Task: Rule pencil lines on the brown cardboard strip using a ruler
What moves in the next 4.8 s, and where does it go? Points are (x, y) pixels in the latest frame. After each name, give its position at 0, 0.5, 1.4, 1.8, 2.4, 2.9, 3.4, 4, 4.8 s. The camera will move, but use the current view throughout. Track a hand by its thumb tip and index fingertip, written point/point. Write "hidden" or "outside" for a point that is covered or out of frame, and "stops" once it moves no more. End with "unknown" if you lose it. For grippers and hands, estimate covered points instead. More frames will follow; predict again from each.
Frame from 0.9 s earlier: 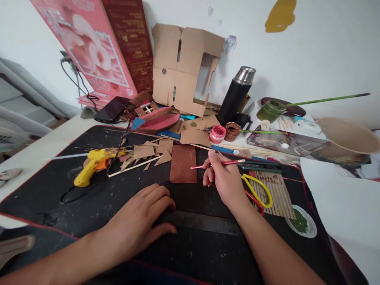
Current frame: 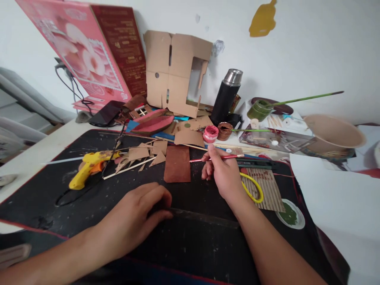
red pencil: (216, 158) (223, 154) (221, 156) (214, 161) (207, 164) stops
clear plastic ruler: (197, 218) (208, 202) (202, 196) (195, 193) (188, 190) (192, 193) (192, 193) (190, 191) (189, 190)
reddish-brown cardboard strip: (178, 164) (178, 160) (173, 159) (169, 165) stops
left hand: (167, 206)/(165, 210) (181, 190)/(195, 183) (177, 183)/(191, 176) (164, 210)/(176, 199) (163, 208)/(171, 192) (164, 213)/(175, 197) (169, 219)/(182, 195) (171, 215)/(182, 195) (168, 215)/(179, 194)
right hand: (208, 141)/(204, 160) (218, 136)/(211, 155) (211, 139)/(206, 158) (202, 144)/(199, 163) (194, 149)/(193, 167) stops

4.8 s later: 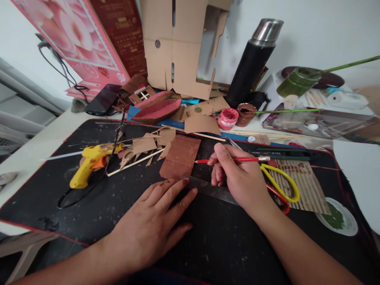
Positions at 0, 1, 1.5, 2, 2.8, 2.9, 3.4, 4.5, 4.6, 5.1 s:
red pencil: (232, 160) (230, 161) (228, 161) (227, 160) (224, 159) (223, 159) (224, 159) (225, 161) (227, 160) (238, 158)
clear plastic ruler: (208, 188) (207, 189) (206, 189) (206, 189) (204, 188) (204, 187) (204, 187) (205, 189) (205, 190) (218, 201)
left hand: (184, 216)/(195, 192) (186, 217)/(194, 193) (185, 216)/(194, 192) (187, 215)/(195, 192) (188, 217)/(195, 192) (187, 217)/(195, 192) (188, 217)/(195, 193) (182, 213)/(192, 191) (183, 207)/(192, 188) (191, 192)/(199, 188)
right hand: (214, 140)/(211, 165) (210, 142)/(209, 166) (209, 143)/(208, 166) (210, 143)/(208, 166) (208, 141)/(207, 164) (208, 141)/(207, 164) (209, 140)/(208, 164) (212, 141)/(208, 164) (213, 141)/(209, 164) (226, 136)/(217, 159)

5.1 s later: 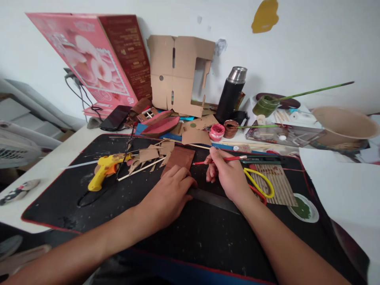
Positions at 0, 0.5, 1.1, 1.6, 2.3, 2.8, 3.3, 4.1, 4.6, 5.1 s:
red pencil: (220, 161) (220, 160) (214, 162) (210, 162) (208, 163) (209, 163) (210, 163) stops
clear plastic ruler: (209, 199) (190, 198) (189, 184) stops
left hand: (187, 193)/(194, 189) (165, 180)/(172, 186) (157, 188)/(167, 180) (158, 191)/(167, 182) stops
right hand: (209, 145)/(206, 163) (208, 145)/(206, 163) (202, 148)/(202, 167) (198, 150)/(200, 169) (195, 151)/(197, 170) (196, 151)/(197, 170) (198, 151)/(198, 169) stops

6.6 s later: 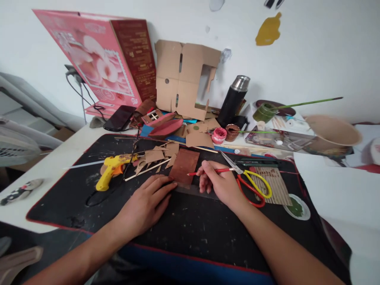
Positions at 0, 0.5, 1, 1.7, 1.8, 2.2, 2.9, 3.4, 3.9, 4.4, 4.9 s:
red pencil: (212, 172) (211, 172) (217, 171) (220, 167) (219, 166) (219, 166) (218, 168) stops
clear plastic ruler: (197, 192) (196, 192) (201, 195) (204, 187) (203, 187) (200, 188) stops
left hand: (168, 193)/(179, 185) (169, 191)/(178, 182) (171, 198)/(182, 188) (187, 183)/(190, 178) (186, 183)/(190, 177) (185, 188)/(189, 180) stops
right hand: (201, 159)/(199, 174) (201, 160)/(194, 170) (204, 158)/(203, 174) (210, 153)/(205, 169) (209, 154)/(203, 168) (206, 155)/(204, 173) (203, 157)/(201, 174) stops

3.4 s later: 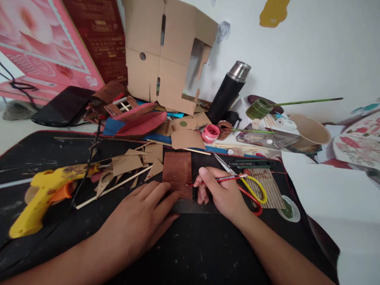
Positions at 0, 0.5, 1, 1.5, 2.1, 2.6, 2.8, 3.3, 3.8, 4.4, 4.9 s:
red pencil: (217, 180) (217, 180) (217, 181) (217, 181) (217, 181) (216, 181) (216, 181) (216, 181) (217, 182) (219, 180) (232, 176)
clear plastic ruler: (194, 207) (194, 207) (195, 207) (194, 206) (194, 207) (195, 207) (195, 207) (194, 207) (195, 207) (195, 207) (200, 213)
left hand: (173, 207)/(180, 196) (174, 208)/(180, 196) (173, 207)/(179, 196) (174, 208)/(179, 195) (175, 209)/(179, 195) (175, 210)/(179, 194) (176, 210)/(179, 194) (175, 209)/(179, 195) (175, 209)/(178, 194) (175, 208)/(179, 194) (167, 221)/(172, 208)
right hand: (198, 167)/(194, 186) (198, 167)/(194, 186) (198, 168)/(195, 187) (197, 168)/(195, 187) (197, 169)/(194, 187) (197, 169)/(195, 189) (197, 170)/(194, 188) (197, 170)/(194, 189) (197, 170)/(195, 189) (200, 167)/(197, 188) (216, 159)/(207, 178)

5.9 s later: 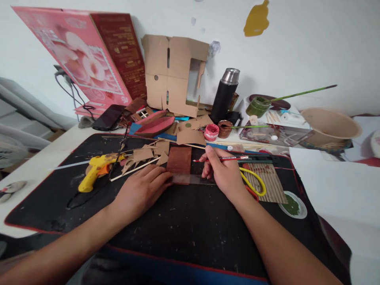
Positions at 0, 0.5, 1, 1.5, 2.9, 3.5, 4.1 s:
red pencil: (221, 159) (216, 162) (213, 164) (213, 166) (208, 155) (192, 157) (191, 159)
clear plastic ruler: (189, 180) (187, 179) (185, 176) (186, 177) (184, 174) (180, 174) (179, 174)
left hand: (170, 181)/(172, 177) (167, 181)/(171, 175) (165, 179)/(170, 174) (166, 178)/(170, 174) (159, 176)/(169, 175) stops
right hand: (205, 144)/(201, 161) (199, 148)/(197, 165) (195, 152)/(194, 168) (194, 155)/(192, 170) (196, 143)/(194, 162) (175, 150)/(176, 166) (175, 151)/(176, 168)

